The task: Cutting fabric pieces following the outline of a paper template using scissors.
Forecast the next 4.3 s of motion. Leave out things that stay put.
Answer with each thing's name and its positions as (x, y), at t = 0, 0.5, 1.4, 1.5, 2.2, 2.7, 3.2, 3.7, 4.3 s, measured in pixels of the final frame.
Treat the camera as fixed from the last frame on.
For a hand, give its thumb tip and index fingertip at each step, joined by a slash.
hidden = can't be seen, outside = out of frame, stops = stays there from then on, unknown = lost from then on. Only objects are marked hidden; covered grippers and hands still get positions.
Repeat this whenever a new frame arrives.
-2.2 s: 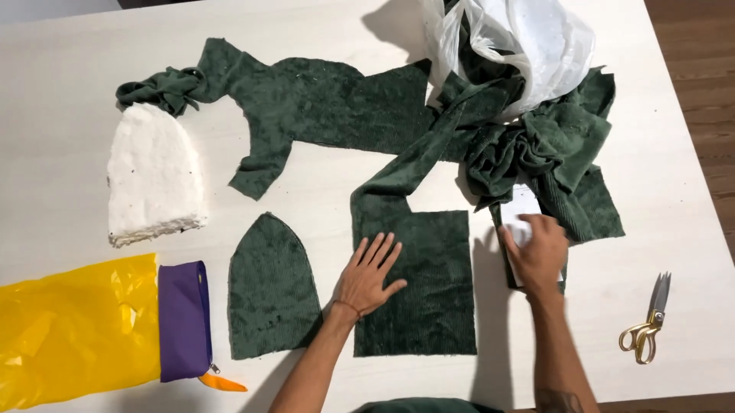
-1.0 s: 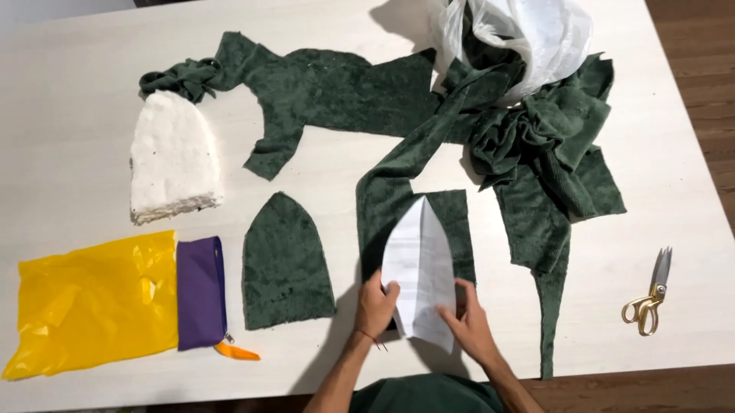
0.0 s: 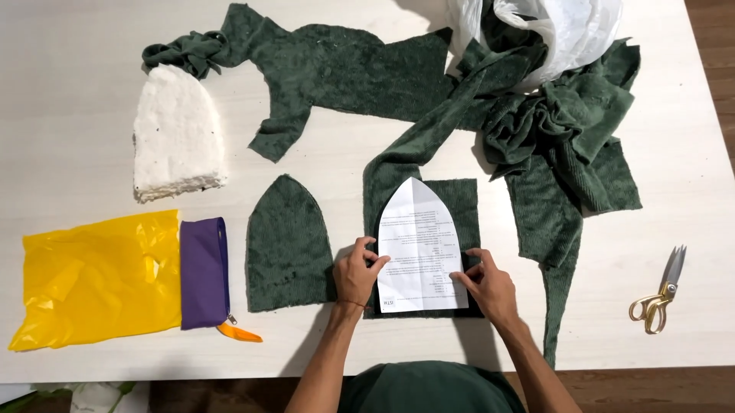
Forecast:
left hand: (387, 260)/(372, 243) (395, 257)/(390, 239) (438, 247)/(434, 209) (442, 242)/(431, 200) (432, 260)/(433, 232) (419, 318)/(431, 260) (435, 244)/(430, 210) (439, 246)/(428, 207) (439, 249)/(428, 210)
right hand: (455, 276)/(471, 254) (452, 279)/(467, 250) (426, 294)/(431, 256) (422, 294)/(433, 255) (428, 296)/(430, 258) (456, 304)/(435, 261) (454, 305)/(433, 262) (453, 304)/(435, 255) (453, 309)/(435, 256)

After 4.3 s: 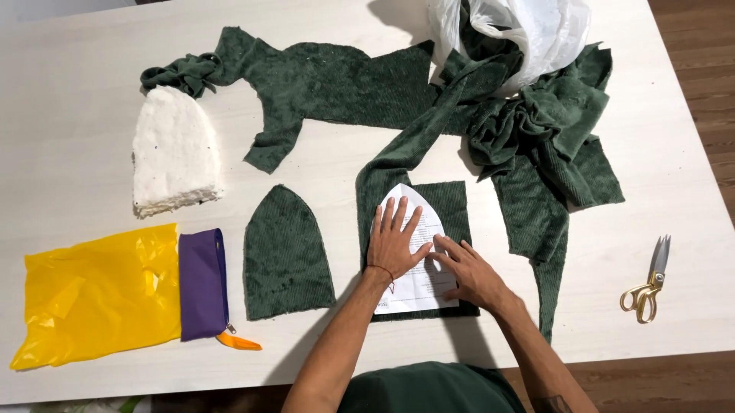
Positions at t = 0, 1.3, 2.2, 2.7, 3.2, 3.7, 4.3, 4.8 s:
left hand: (430, 245)/(418, 208) (426, 303)/(423, 254) (422, 294)/(416, 252) (421, 295)/(416, 252) (429, 268)/(422, 233) (435, 246)/(421, 209) (437, 268)/(430, 232) (439, 273)/(427, 219)
right hand: (446, 303)/(427, 252) (445, 272)/(443, 246) (449, 269)/(444, 247) (447, 273)/(445, 245) (452, 309)/(439, 250) (455, 315)/(440, 250) stops

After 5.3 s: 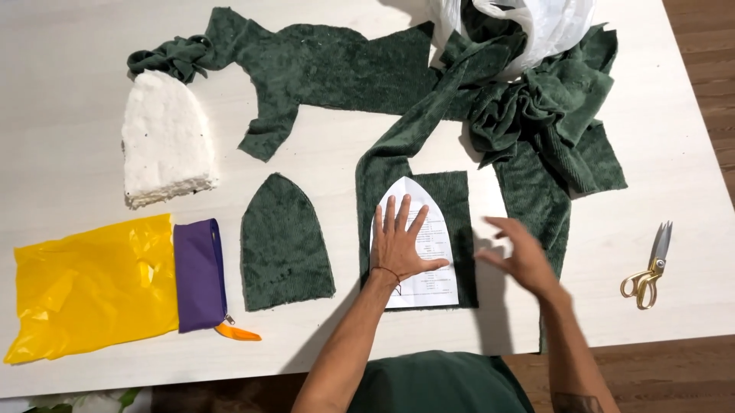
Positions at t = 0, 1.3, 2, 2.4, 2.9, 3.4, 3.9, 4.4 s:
gold-handled scissors: (653, 271) (653, 266) (458, 351) (457, 355) (457, 350) (459, 345) (458, 339) (456, 338)
left hand: (445, 266)/(424, 205) (444, 262)/(422, 203) (438, 265)/(416, 206) (435, 243)/(413, 197) (435, 245)/(409, 193) (435, 248)/(408, 196) (436, 272)/(420, 232) (437, 277)/(421, 232)
right hand: (478, 264)/(481, 223) (633, 296)/(655, 290) (459, 373)/(453, 394) (456, 373)/(451, 394) (457, 371)/(452, 389) (457, 365)/(454, 386) (455, 363)/(451, 377) (451, 360)/(450, 377)

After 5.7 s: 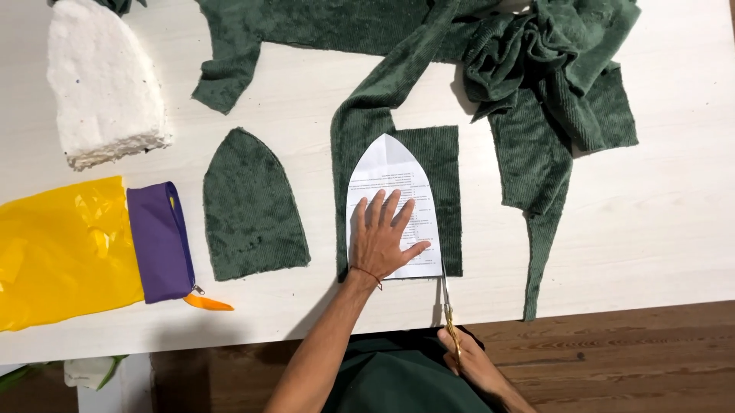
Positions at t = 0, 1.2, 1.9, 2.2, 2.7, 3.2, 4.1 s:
gold-handled scissors: (448, 313) (449, 297) (452, 292) (451, 292) (452, 286) (450, 281) (452, 276)
right hand: (443, 328)/(448, 346) (442, 314)/(444, 330) (446, 306)/(447, 325) (447, 307)/(448, 326) (446, 299)/(445, 319) (443, 296)/(445, 316) (445, 291)/(444, 309)

